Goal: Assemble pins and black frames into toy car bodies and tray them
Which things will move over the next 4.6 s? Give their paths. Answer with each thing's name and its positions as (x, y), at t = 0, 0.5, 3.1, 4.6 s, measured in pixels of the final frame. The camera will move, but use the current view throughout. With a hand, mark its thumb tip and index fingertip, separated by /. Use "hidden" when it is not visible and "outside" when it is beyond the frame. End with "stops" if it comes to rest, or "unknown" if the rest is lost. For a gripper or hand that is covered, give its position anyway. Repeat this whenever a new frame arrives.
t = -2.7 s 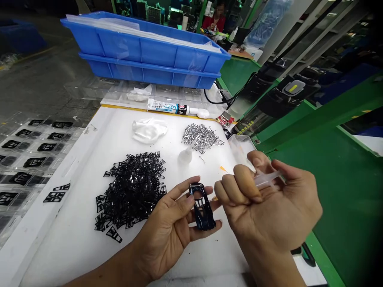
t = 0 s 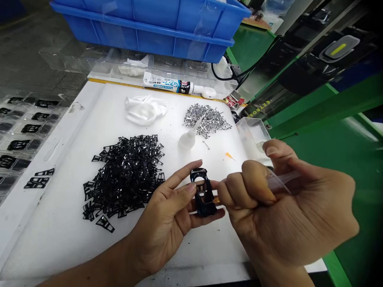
dark toy car body: (203, 193) (202, 192) (208, 200) (223, 203)
clear syringe with orange tip: (263, 186) (257, 187) (238, 161) (238, 161)
small silver part: hidden hidden (242, 202) (204, 200)
left hand: (198, 183)/(200, 161) (197, 183)/(200, 162) (202, 189)/(206, 168) (217, 213)/(210, 196)
right hand: (287, 153)/(273, 154) (274, 159)/(268, 162) (252, 225)/(250, 211) (240, 221)/(234, 192)

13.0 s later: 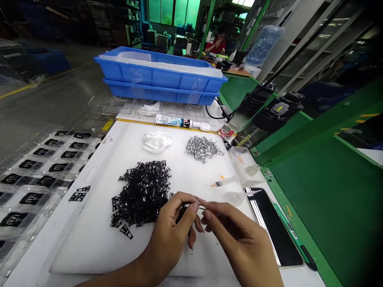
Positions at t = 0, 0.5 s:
dark toy car body: (183, 214) (193, 216)
left hand: (198, 201)/(203, 207) (188, 198)/(194, 196)

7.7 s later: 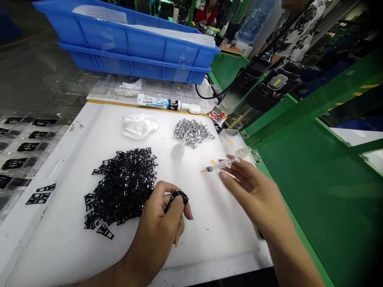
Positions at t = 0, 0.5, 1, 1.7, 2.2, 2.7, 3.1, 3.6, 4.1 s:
dark toy car body: (177, 200) (188, 201) (193, 202) (193, 202) (192, 202) (191, 199) stops
clear syringe with orange tip: (219, 166) (239, 162) (227, 177) (225, 180) (226, 182) (231, 185) (235, 188) (229, 193) (230, 193)
left hand: (185, 193)/(182, 200) (180, 185)/(187, 184) (185, 189)/(192, 179) stops
right hand: (227, 171)/(230, 159) (285, 126)/(240, 153) (241, 153)/(229, 164) (237, 158)/(229, 169) (239, 156)/(232, 170) unknown

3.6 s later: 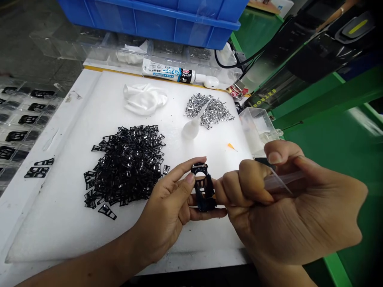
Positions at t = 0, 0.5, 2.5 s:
dark toy car body: (203, 187) (203, 187) (209, 193)
clear syringe with orange tip: (261, 184) (262, 184) (252, 153)
left hand: (197, 172)/(206, 159) (197, 173)/(206, 160) (204, 177)/(209, 166)
right hand: (292, 151)/(278, 162) (287, 152)/(279, 168) (238, 225)/(230, 211)

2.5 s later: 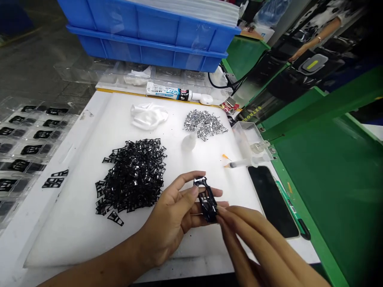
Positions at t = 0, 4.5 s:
dark toy car body: (206, 199) (107, 212)
left hand: (202, 184)/(206, 175) (102, 184)/(108, 190)
right hand: (232, 228)/(224, 214) (220, 130)/(224, 127)

